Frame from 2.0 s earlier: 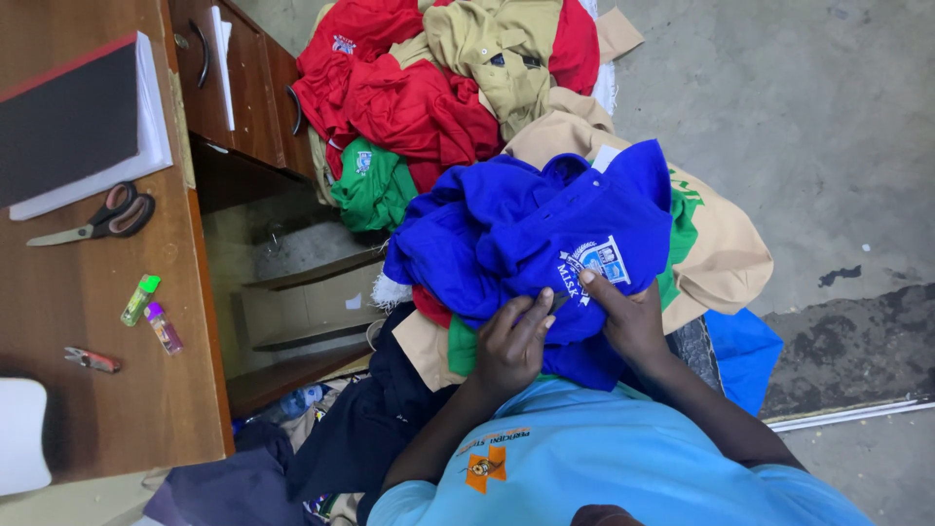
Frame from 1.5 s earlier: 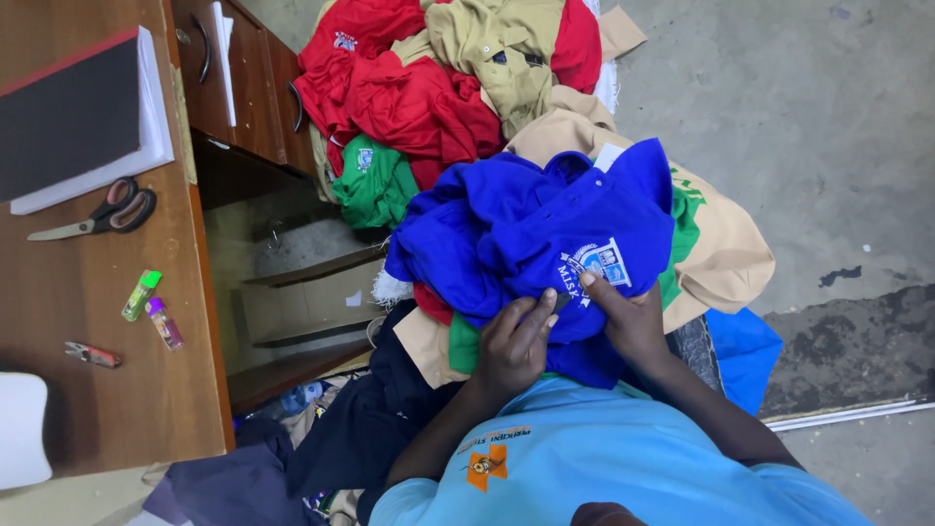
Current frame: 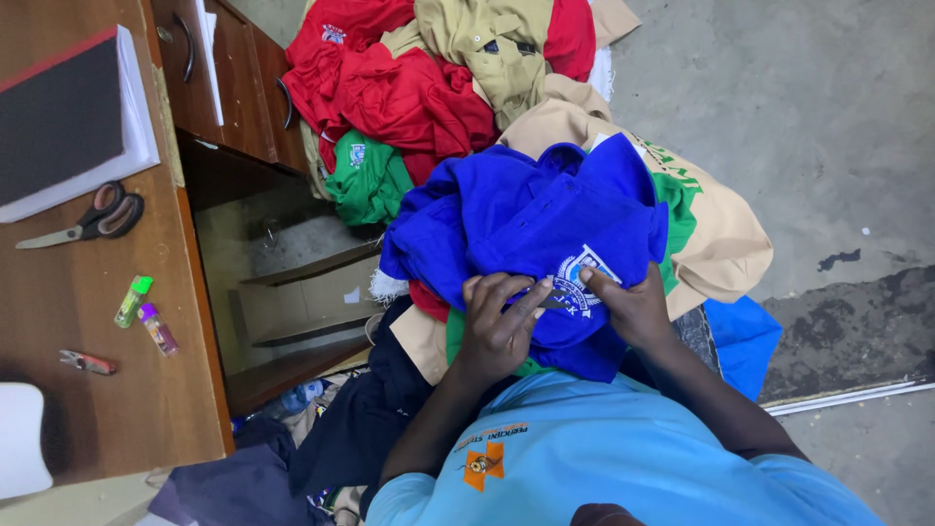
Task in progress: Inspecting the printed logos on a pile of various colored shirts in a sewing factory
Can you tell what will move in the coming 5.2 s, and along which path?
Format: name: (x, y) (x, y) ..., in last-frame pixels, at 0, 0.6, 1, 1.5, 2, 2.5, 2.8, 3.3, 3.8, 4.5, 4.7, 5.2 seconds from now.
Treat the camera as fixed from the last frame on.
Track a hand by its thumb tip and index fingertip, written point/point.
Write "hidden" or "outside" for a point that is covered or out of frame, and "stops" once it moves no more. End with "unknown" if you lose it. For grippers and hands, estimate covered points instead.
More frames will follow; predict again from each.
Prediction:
right hand: (584, 267)/(587, 257) (579, 272)/(580, 263) (576, 274)/(578, 265) (582, 272)/(585, 260) (582, 270)/(584, 259) (577, 278)/(577, 268) (576, 279)/(576, 266) (600, 268)/(591, 250) (616, 266)/(600, 249) (609, 259)/(591, 250) (608, 262)/(592, 253) (653, 267)/(616, 263)

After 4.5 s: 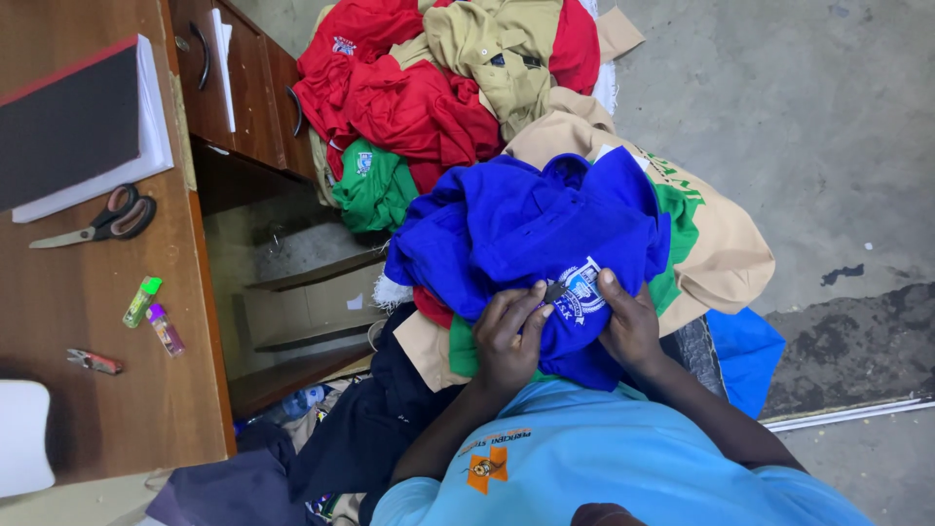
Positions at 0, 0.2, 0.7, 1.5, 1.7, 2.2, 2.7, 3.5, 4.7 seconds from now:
purple-handled thread snips: (549, 297) (545, 295) (559, 304) (565, 313) (566, 313) (564, 305) (568, 302) (554, 300) (548, 300)
left hand: (549, 304)/(544, 283) (546, 303)/(542, 283) (560, 318)/(549, 293) (568, 325)/(559, 299) (569, 325)/(562, 300) (570, 316)/(558, 296) (569, 316)/(562, 297) (542, 304)/(555, 284) (539, 301)/(553, 291)
right hand: (612, 268)/(594, 259) (611, 270)/(595, 262) (655, 277)/(618, 273) (619, 278)/(601, 308) (616, 276)/(598, 305) (623, 279)/(603, 296) (623, 284)/(605, 298) (589, 270)/(588, 298) (585, 280)/(586, 307)

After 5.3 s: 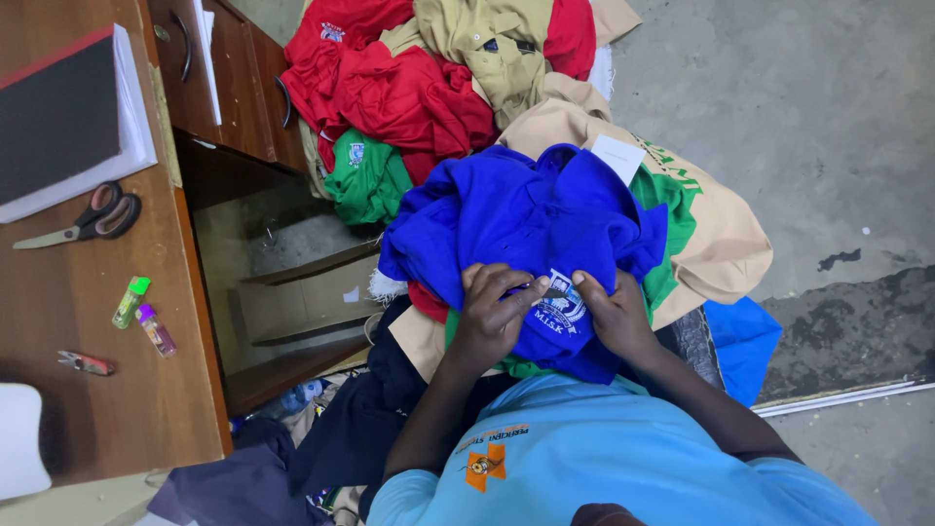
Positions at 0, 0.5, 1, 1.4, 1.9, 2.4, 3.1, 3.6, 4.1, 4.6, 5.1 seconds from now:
royal blue polo shirt: (523, 235) (525, 239) (524, 238) (524, 238) (525, 238) (523, 237) (525, 237) (424, 214) stops
red polo shirt: (409, 101) (409, 101) (409, 101) (409, 101) (409, 101) (409, 101) (409, 101) (409, 101) (407, 91) (544, 88) (560, 252)
purple-handled thread snips: (545, 302) (555, 301) (555, 299) (556, 295) (546, 293) hidden hidden hidden hidden (436, 218) (463, 266)
left hand: (533, 296)/(548, 285) (548, 304)/(556, 282) (549, 305)/(558, 288) (548, 302)/(556, 282) (541, 287)/(546, 267) (555, 350)/(574, 341) (504, 257)/(514, 226) (493, 251)/(520, 242) (385, 103)/(373, 103) (451, 216)/(463, 223) (477, 299)/(505, 282)
right hand: (582, 278)/(583, 303) (588, 266)/(586, 295) (590, 261)/(586, 295) (595, 255)/(590, 293) (593, 270)/(583, 305) (601, 245)/(580, 264) (618, 253)/(599, 261) (587, 273)/(587, 221) (545, 224)/(535, 201) (638, 152)/(591, 118) (686, 261)/(681, 258)

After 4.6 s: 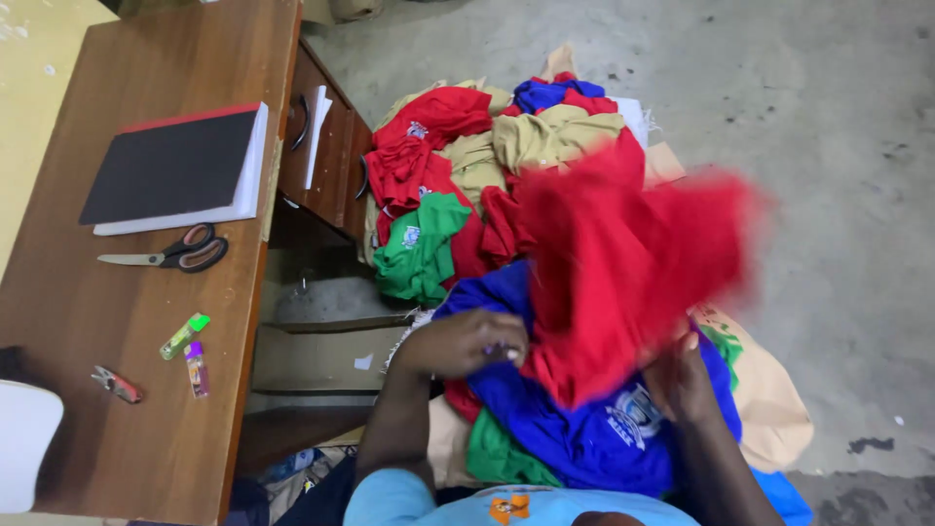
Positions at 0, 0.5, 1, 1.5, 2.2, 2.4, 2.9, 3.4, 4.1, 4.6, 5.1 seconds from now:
red polo shirt: (621, 263) (608, 403) (595, 393) (591, 388) (591, 382) stops
purple-handled thread snips: (500, 351) (511, 398) (522, 439) (537, 444) (562, 458) (553, 470) (406, 383) (570, 464) (576, 471) stops
left hand: (515, 353)/(524, 361) (526, 443)/(557, 434) (533, 425)/(541, 414) (552, 426)/(560, 414) (565, 456)/(577, 451) (575, 483)/(580, 488) (422, 370)/(423, 357) (572, 476)/(573, 438) (574, 483)/(583, 448) stops
right hand: (698, 336)/(653, 287) (738, 455)/(729, 445) (612, 426)/(655, 369) (595, 476)/(583, 434) (629, 442)/(614, 411) (625, 449)/(610, 422) (653, 456)/(633, 414) (644, 447)/(624, 406) stops

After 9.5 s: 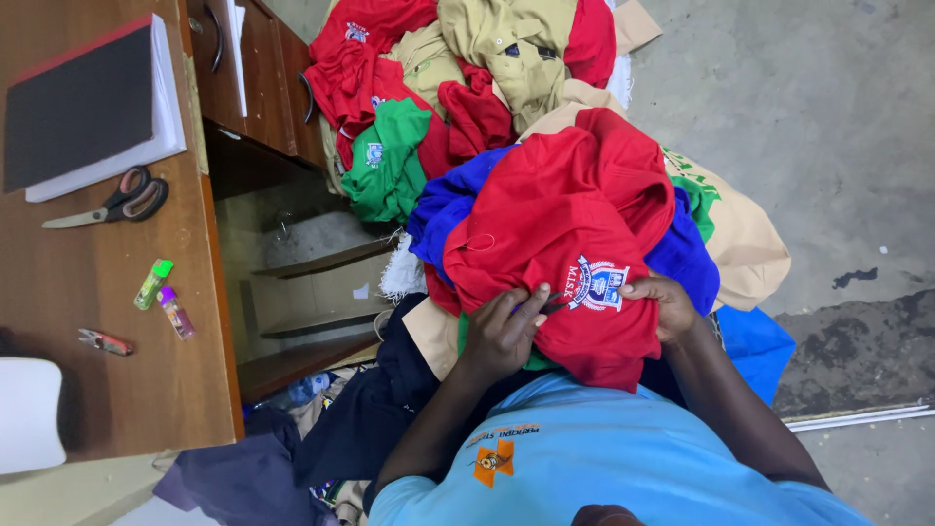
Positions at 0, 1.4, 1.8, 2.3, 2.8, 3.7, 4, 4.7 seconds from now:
purple-handled thread snips: (549, 305) hidden (554, 313) (563, 286) (563, 288) (573, 289) (579, 285) (579, 293)
left hand: (542, 317)/(549, 287) (560, 391)/(596, 375) (574, 308)/(569, 270) (562, 295)/(566, 266) (557, 295)/(569, 276) (572, 298)/(575, 266) (578, 296)/(580, 264) (586, 303)/(591, 272)
right hand: (625, 294)/(601, 267) (610, 297)/(590, 266) (620, 270)/(598, 258) (606, 265)/(601, 270) (604, 266)/(596, 270) (619, 255)/(602, 240) (620, 253)/(609, 244) (617, 252)/(616, 251)

